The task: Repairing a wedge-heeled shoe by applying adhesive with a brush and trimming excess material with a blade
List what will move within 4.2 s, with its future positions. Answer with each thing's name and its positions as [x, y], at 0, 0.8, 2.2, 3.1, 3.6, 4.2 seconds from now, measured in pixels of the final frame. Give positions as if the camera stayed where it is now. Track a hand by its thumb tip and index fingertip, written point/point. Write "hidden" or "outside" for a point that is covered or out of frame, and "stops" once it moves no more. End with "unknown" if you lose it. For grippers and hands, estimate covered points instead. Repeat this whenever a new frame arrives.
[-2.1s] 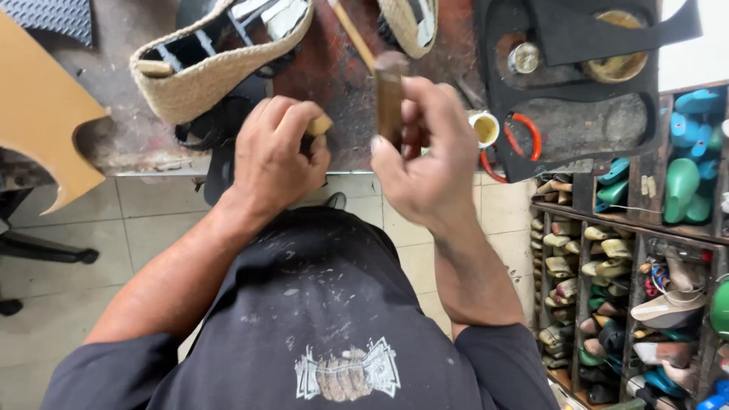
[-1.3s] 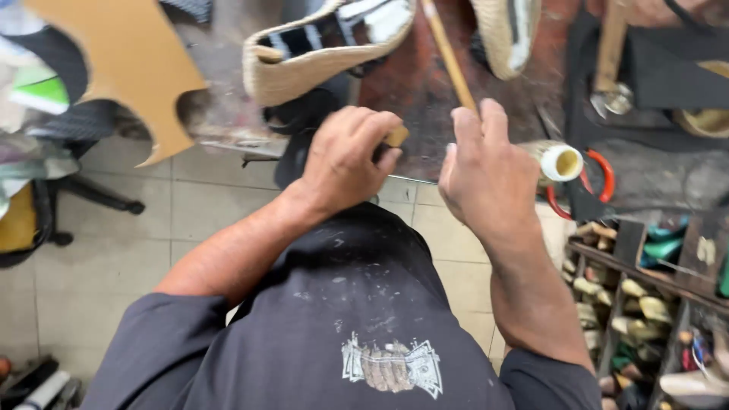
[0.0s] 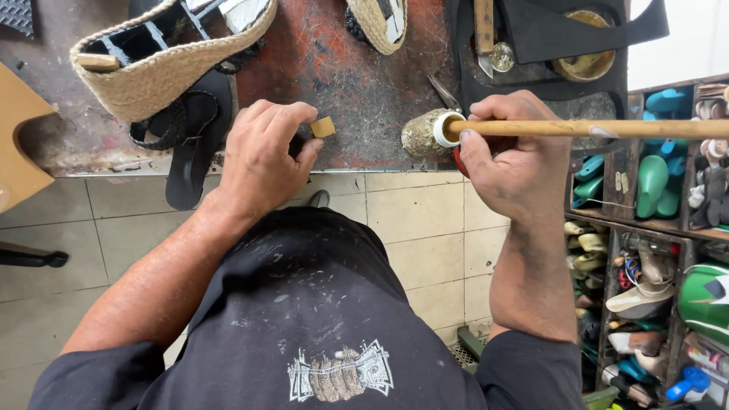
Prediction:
long wooden glue brush: [592, 129] [556, 195] [440, 175] [458, 210] [461, 204] [446, 249]
small tan filler block: [322, 128] [304, 129] [299, 135] [298, 127] [306, 139] [301, 139]
left hand: [315, 141]/[310, 118] [300, 145]/[284, 106] [288, 148]/[284, 78] [285, 141]/[303, 81] [305, 160]/[274, 92] [298, 160]/[288, 106]
right hand: [470, 131]/[476, 115] [550, 167]/[555, 182] [338, 142]/[345, 144] [343, 146]/[347, 151] [386, 170]/[400, 170] [360, 188]/[371, 191]

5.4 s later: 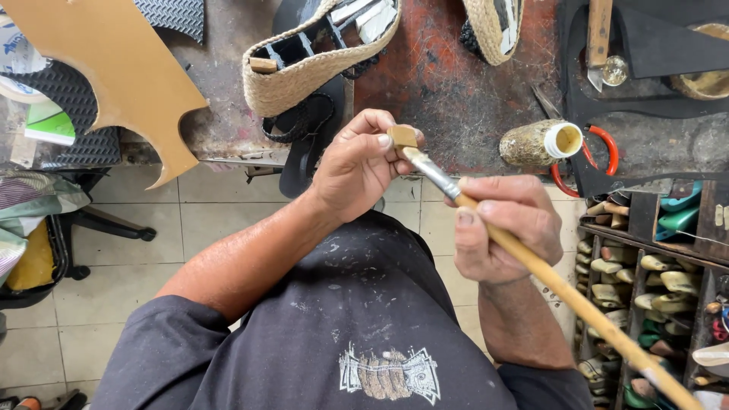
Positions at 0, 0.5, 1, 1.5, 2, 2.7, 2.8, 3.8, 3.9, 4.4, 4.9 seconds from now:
long wooden glue brush: [549, 277] [511, 283] [566, 219] [567, 233] [419, 84] [413, 102] stops
small tan filler block: [402, 137] [401, 130] [406, 149] [402, 151] [326, 149] [269, 80] [278, 52] [257, 45] [256, 45] [268, 68] hidden
left hand: [391, 141]/[395, 127] [394, 131]/[389, 123] [394, 162]/[403, 136] [395, 152]/[396, 137] [335, 162]/[304, 130] [264, 147]/[149, 50] [241, 158]/[192, 101] [264, 188]/[200, 102] [323, 124]/[201, 36] [326, 103]/[277, 61] [308, 81]/[279, 60]
right hand: [460, 204]/[475, 214] [438, 198]/[448, 208] [458, 178]/[472, 169] [470, 189]/[503, 193] [421, 119]/[439, 112] [278, 79]/[277, 69] [289, 54]/[289, 43] [278, 43]/[251, 39] [280, 45]/[248, 41] [286, 55]/[261, 64] [334, 71]/[299, 76]

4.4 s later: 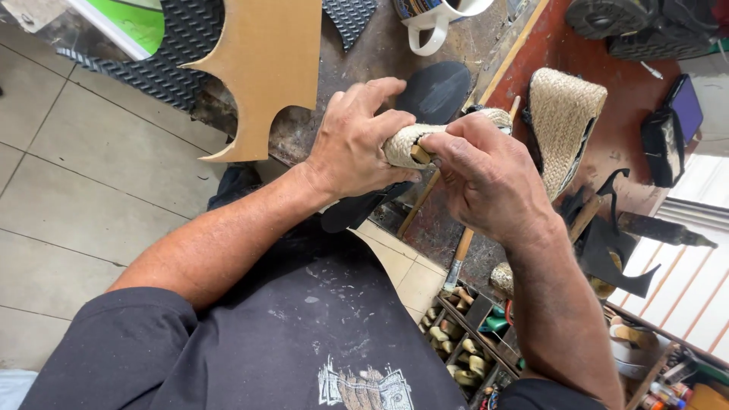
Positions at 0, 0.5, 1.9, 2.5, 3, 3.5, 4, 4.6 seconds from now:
small tan filler block: [426, 148] hidden [424, 150] [421, 147] [436, 163] [375, 241] [317, 315] [331, 357]
woven jute wedge shoe: [444, 137] [438, 146] [442, 148] [438, 149] [456, 151] [384, 164] [337, 350] [320, 390]
left hand: [417, 178]/[408, 123] [431, 164]/[417, 129] [424, 177]/[413, 122] [427, 177]/[413, 125] [433, 188]/[436, 133] [332, 215]/[378, 140] [304, 320]/[354, 284] [269, 395]/[335, 348]
right hand: [449, 151]/[425, 143] [464, 180]/[436, 163] [422, 147]/[443, 140] [415, 146]/[437, 137] [460, 204]/[511, 182] [511, 385]/[524, 394] [563, 210]/[572, 210] unknown

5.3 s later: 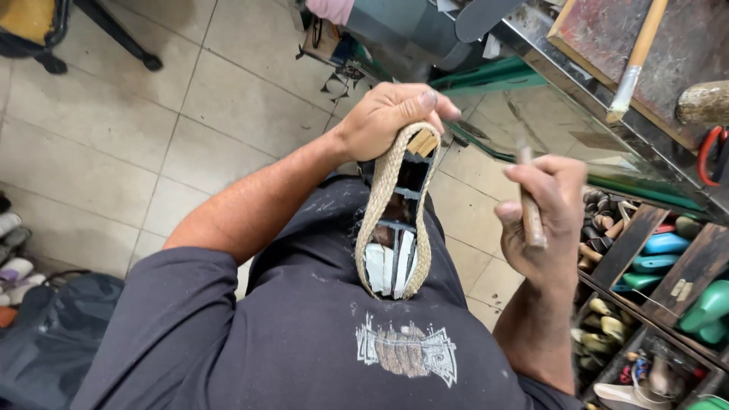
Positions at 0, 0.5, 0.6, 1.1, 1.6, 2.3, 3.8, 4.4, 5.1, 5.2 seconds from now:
wooden-handled knife: [530, 194] [541, 194] [531, 195] [567, 201] [530, 166] [517, 161] [492, 153] [513, 175] [488, 160] [486, 160]
small tan filler block: [427, 146] hidden hidden hidden [486, 171] [492, 182] [478, 170] [472, 175] [479, 180] [477, 181]
woven jute wedge shoe: [396, 213] [423, 223] [432, 224] [455, 227] [463, 228] [462, 239] [453, 231] stops
left hand: [435, 96]/[442, 134] [457, 157]/[460, 152] [469, 162]/[469, 153] [492, 164]/[484, 156] [498, 97]/[496, 147] [507, 114]/[496, 151] [488, 115]/[482, 145] [481, 118]/[474, 149] [481, 117]/[479, 147] [481, 117]/[480, 146]
right hand: [511, 203]/[510, 165] [563, 243]/[559, 192] [537, 230]/[548, 212] [566, 213]/[571, 173] [544, 173]/[538, 154] [527, 167]/[523, 163] [503, 156]/[501, 155] [505, 184]/[501, 195] [498, 170]/[495, 169] [495, 174]/[493, 171]

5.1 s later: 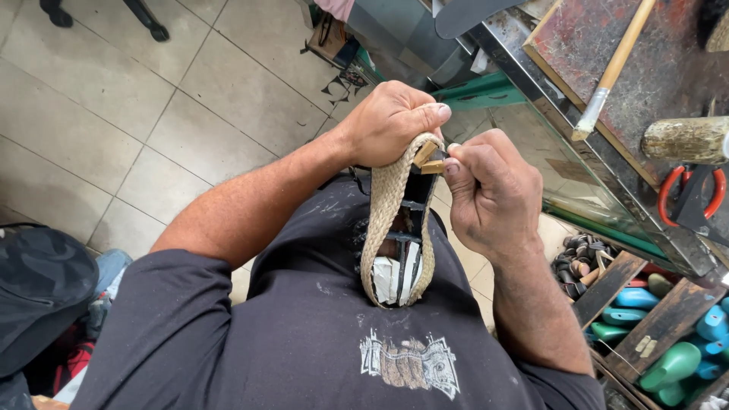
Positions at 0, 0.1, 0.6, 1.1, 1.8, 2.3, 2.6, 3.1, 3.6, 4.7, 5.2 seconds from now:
wooden-handled knife: [447, 151] [445, 151] [460, 143] [454, 152] [447, 163] [471, 173] [487, 179] [529, 212] [637, 63] [590, 25] [590, 25]
small tan filler block: [432, 167] [430, 168] [454, 151] [438, 167] [450, 154] [439, 166] [465, 223] [476, 200] [596, 33] [550, 36] [475, 94]
woven jute wedge shoe: [400, 222] [399, 220] [403, 220] [400, 223] [403, 220] [404, 217] [405, 215] [402, 217] [396, 215] [413, 183] [414, 192]
left hand: [446, 106]/[441, 138] [445, 106]/[442, 138] [453, 106]/[441, 139] [442, 107]/[436, 140] [449, 110]/[442, 141] [446, 105]/[437, 133] [445, 101]/[405, 123] [437, 102]/[398, 125] [417, 83]/[423, 143] [434, 54]/[432, 113] [457, 86]/[457, 103]
right hand: [451, 158]/[450, 159] [448, 162]/[448, 161] [474, 152]/[467, 148] [448, 173]/[447, 166] [464, 163]/[461, 161] [442, 177]/[446, 174] [455, 209]/[477, 165] [482, 208]/[493, 203] [596, 46]/[623, 26] [564, 24]/[558, 19] [464, 88]/[481, 58]

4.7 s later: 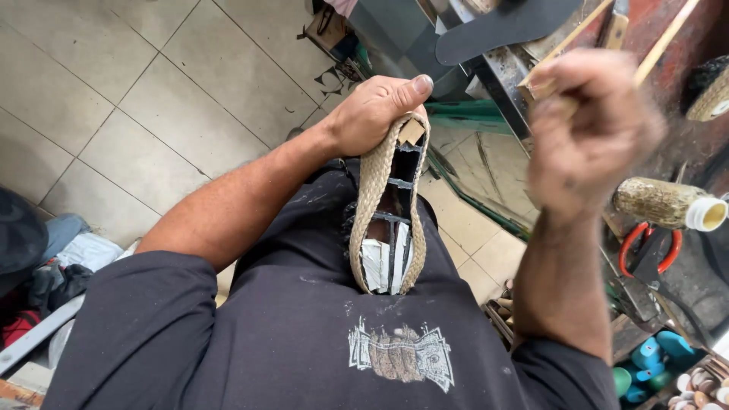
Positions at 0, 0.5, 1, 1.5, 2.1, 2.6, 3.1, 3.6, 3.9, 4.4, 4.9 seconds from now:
small tan filler block: [544, 89] [463, 131] [438, 147] [429, 188] [417, 192] [428, 190] [422, 199] [415, 193] [404, 189] hidden hidden
woven jute wedge shoe: [390, 207] [390, 216] [377, 232] [367, 243] [368, 245] [371, 247] [373, 252] [373, 253] [369, 254] [369, 250] [362, 244]
left hand: [429, 82]/[419, 138] [447, 118]/[445, 133] [435, 130]/[434, 149] [421, 128]/[410, 154] [431, 132]/[400, 161] [441, 137]/[402, 163] [442, 145]/[402, 169] [441, 144]/[408, 177] [428, 134]/[404, 174] [434, 181]/[404, 175] [398, 178]/[383, 171]
right hand: [560, 81]/[555, 74] [454, 122]/[474, 98] [451, 149]/[467, 135] [439, 195]/[446, 200] [417, 199]/[433, 205] [430, 204]/[457, 200] [429, 205]/[433, 211] [435, 210]/[432, 232] [412, 196]/[415, 195] [409, 212]/[428, 206] [565, 139]/[556, 150]

